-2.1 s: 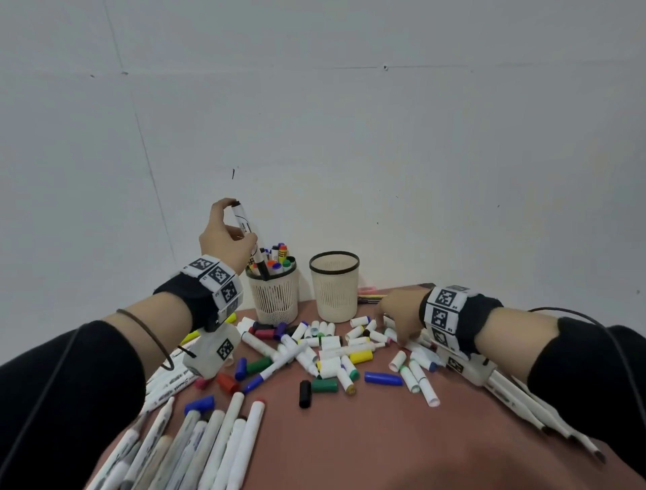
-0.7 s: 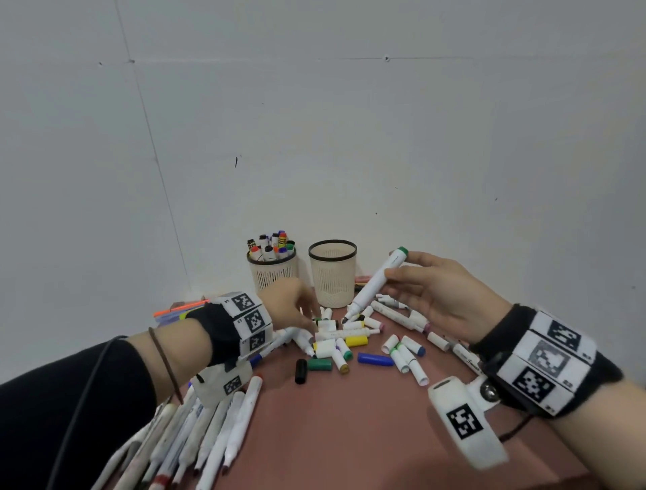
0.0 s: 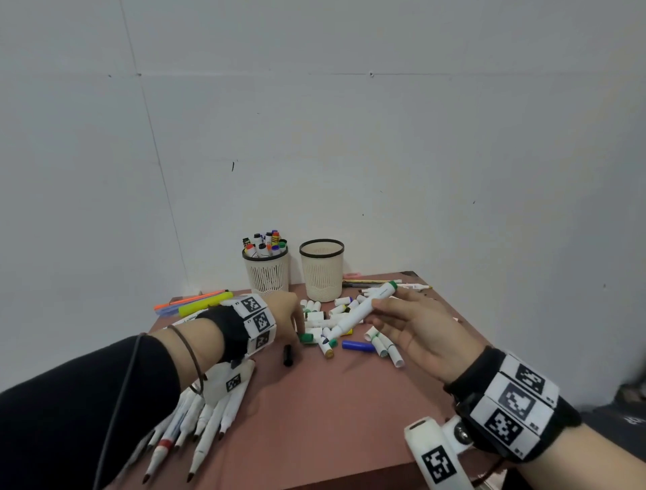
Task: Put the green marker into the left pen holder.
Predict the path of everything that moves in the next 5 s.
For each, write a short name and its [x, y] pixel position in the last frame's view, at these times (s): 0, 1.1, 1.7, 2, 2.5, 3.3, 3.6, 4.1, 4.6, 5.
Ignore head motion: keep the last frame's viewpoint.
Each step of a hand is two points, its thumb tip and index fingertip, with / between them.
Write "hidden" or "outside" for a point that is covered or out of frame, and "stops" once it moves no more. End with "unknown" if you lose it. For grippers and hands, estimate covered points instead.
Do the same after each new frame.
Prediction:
green marker: [361, 311] [367, 337] [365, 341] [367, 340] [373, 337] [364, 340] [361, 343] [352, 354] [344, 365] [343, 363]
green marker cap: [250, 333] [250, 333] [255, 326] [258, 303] [289, 359] [314, 376] [319, 378] [319, 378] [309, 386] [311, 386]
green marker cap: [307, 338] [291, 344] stops
left hand: [301, 346]/[303, 333] [227, 337]/[231, 330] [251, 332]/[247, 323] [256, 312]/[254, 303] [283, 366]/[290, 358] [307, 375]/[317, 371] [312, 377]/[321, 373] [313, 380]/[319, 374] [305, 378]/[315, 385] [308, 373]/[320, 384]
right hand: [372, 301]/[369, 290] [379, 333]/[381, 324] [378, 335]/[379, 325] [378, 335]/[381, 326] [384, 332]/[392, 320] [376, 335]/[385, 310] [373, 337]/[379, 310] [369, 344]/[373, 328] [361, 353]/[379, 347] [365, 346]/[375, 341]

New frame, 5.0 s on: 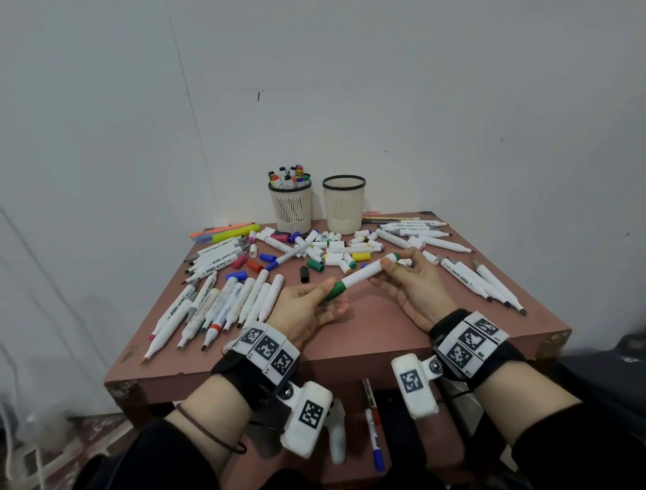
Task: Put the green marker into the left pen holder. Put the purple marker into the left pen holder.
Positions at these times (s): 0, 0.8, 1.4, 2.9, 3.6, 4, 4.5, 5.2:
green marker: [363, 274] [352, 259] [288, 177] [284, 180] hidden hidden hidden hidden
green marker cap: [335, 290] [328, 301] [285, 216] hidden hidden hidden hidden hidden
purple marker: [392, 238] [392, 238] [392, 238] [382, 229] [344, 205] [357, 216] [355, 248] [363, 244]
left hand: [333, 280]/[342, 289] [364, 258]/[361, 245] [301, 174]/[301, 126] [284, 166]/[280, 161] [291, 184]/[289, 180] [286, 197]/[288, 181] [265, 263]/[274, 255] [293, 238]/[294, 231]
right hand: [383, 262]/[393, 256] [361, 235]/[366, 215] [385, 202]/[380, 193] [381, 229]/[371, 212] [344, 206]/[341, 189] [356, 220]/[350, 199] [358, 246]/[355, 234] [363, 245]/[368, 228]

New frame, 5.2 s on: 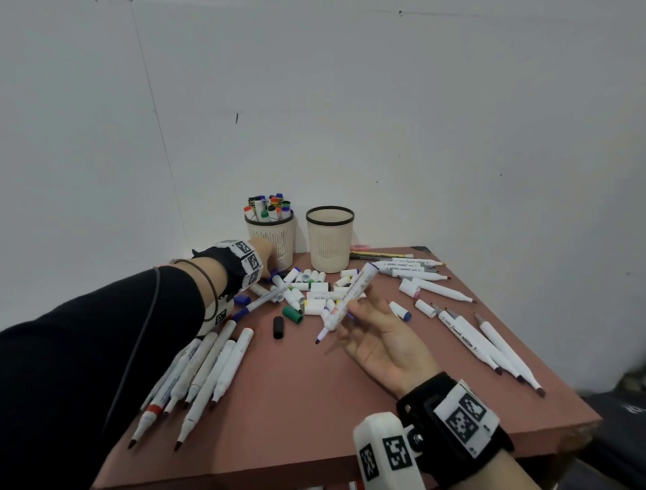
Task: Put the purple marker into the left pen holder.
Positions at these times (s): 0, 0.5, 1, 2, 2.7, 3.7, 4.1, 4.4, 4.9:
purple marker cap: [275, 274] hidden hidden hidden [313, 332] [306, 333] [303, 329] [308, 332] [317, 336]
left hand: [270, 277]/[272, 267] [272, 279]/[266, 265] [265, 284]/[269, 269] [310, 299]/[309, 290] [308, 328]/[317, 327] [315, 339]/[315, 322] [313, 335]/[312, 317] [311, 335]/[315, 327] [311, 335]/[320, 330]
right hand: [347, 304]/[355, 280] [354, 307]/[355, 277] [347, 307]/[353, 281] [355, 309]/[356, 283] [356, 302]/[360, 295] [351, 326]/[346, 295] [351, 329]/[344, 296] [346, 328]/[338, 294] [348, 321]/[343, 291]

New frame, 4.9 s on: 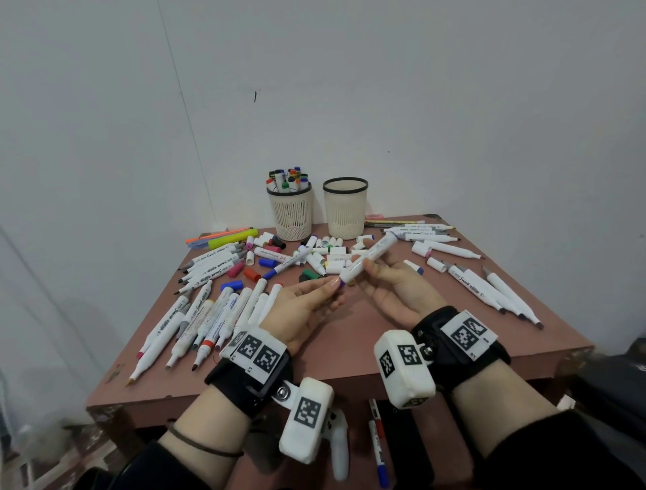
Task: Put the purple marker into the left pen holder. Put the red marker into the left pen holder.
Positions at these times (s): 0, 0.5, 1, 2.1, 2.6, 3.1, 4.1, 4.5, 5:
purple marker: [367, 259] [364, 260] [346, 232] [303, 144] [284, 168] [278, 174] hidden hidden hidden
purple marker cap: [340, 283] [334, 280] [319, 259] [289, 164] hidden hidden hidden hidden hidden
red marker: [271, 301] [271, 301] [271, 301] [291, 309] [264, 263] [320, 284] [345, 286] stops
left hand: [335, 282]/[342, 279] [323, 289]/[320, 284] [256, 269]/[258, 260] [276, 291]/[293, 285] [269, 267]/[262, 250] [306, 289]/[299, 272] [330, 292]/[328, 285] stops
right hand: [367, 263]/[361, 245] [369, 253]/[361, 242] [350, 220]/[353, 209] [304, 138]/[306, 126] [286, 153]/[282, 147] [285, 172]/[280, 173] [342, 253]/[327, 252] [263, 258]/[246, 260] [245, 269]/[237, 272]

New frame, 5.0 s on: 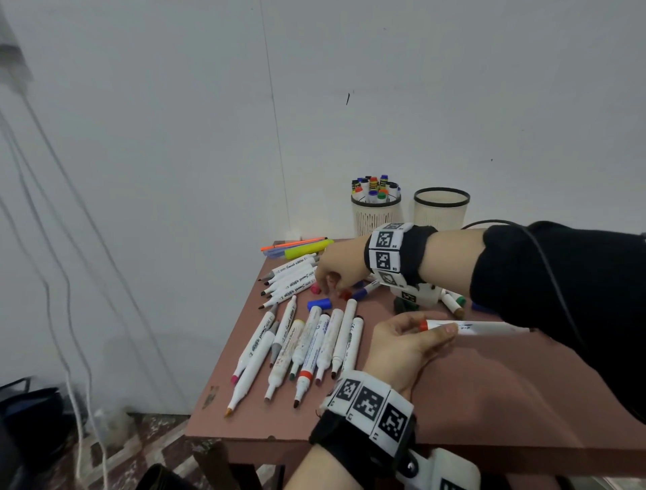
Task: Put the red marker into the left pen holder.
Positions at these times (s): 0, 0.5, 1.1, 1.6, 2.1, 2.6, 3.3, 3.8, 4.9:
red marker: [474, 327] [470, 327] [475, 324] [471, 318] [459, 307] [455, 303] [458, 311] [455, 320] [451, 315]
red marker cap: [344, 294] [355, 278] [368, 259] [487, 182] [542, 262] [521, 277] [501, 303] [496, 315] [487, 309]
left hand: [454, 331]/[447, 319] [454, 331]/[448, 320] [451, 328]/[448, 318] [443, 321]/[441, 310] [427, 311]/[425, 300] [423, 307]/[422, 295] [432, 315]/[428, 298] [440, 323]/[438, 309] [426, 306]/[424, 304]
right hand: [334, 287]/[323, 288] [354, 289]/[344, 284] [375, 256]/[357, 258] [492, 186]/[482, 163] [554, 263]/[545, 254] [525, 279]/[527, 263] [497, 304]/[511, 289] [492, 316]/[490, 306] [487, 310]/[483, 296]

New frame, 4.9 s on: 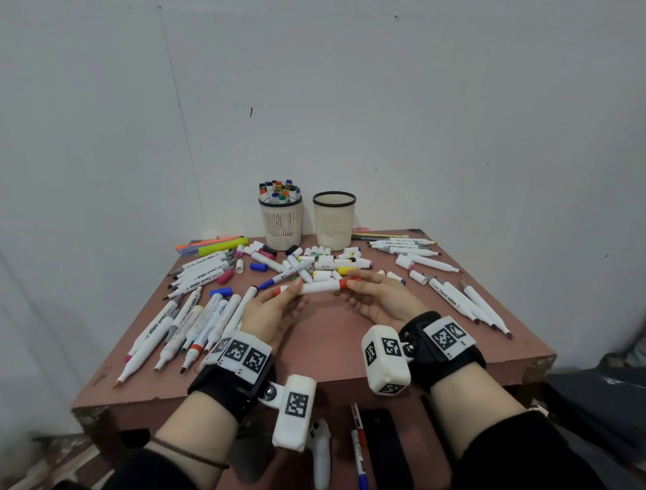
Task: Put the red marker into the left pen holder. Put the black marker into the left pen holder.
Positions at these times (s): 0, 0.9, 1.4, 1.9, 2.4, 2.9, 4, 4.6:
red marker: [314, 288] [283, 240] [335, 201] [353, 180] [320, 169] [302, 145] [282, 188] [283, 192]
red marker cap: [348, 284] [352, 257] [354, 239] [373, 216] [321, 199] [290, 169] hidden hidden
uncapped black marker: [256, 326] [256, 326] [256, 326] [350, 359] [347, 327] [328, 295] [331, 299] [333, 307]
left hand: [299, 284]/[299, 283] [278, 237]/[273, 212] [309, 310]/[326, 289] [344, 343]/[363, 333] [337, 322]/[331, 322] [307, 304]/[310, 304] [309, 310]/[307, 296] [308, 308]/[308, 293]
right hand: [347, 284]/[345, 274] [291, 266]/[285, 243] [324, 208]/[324, 198] [340, 186]/[343, 179] [309, 173]/[311, 164] [298, 145]/[300, 136] [280, 178]/[279, 180] [286, 182]/[277, 177]

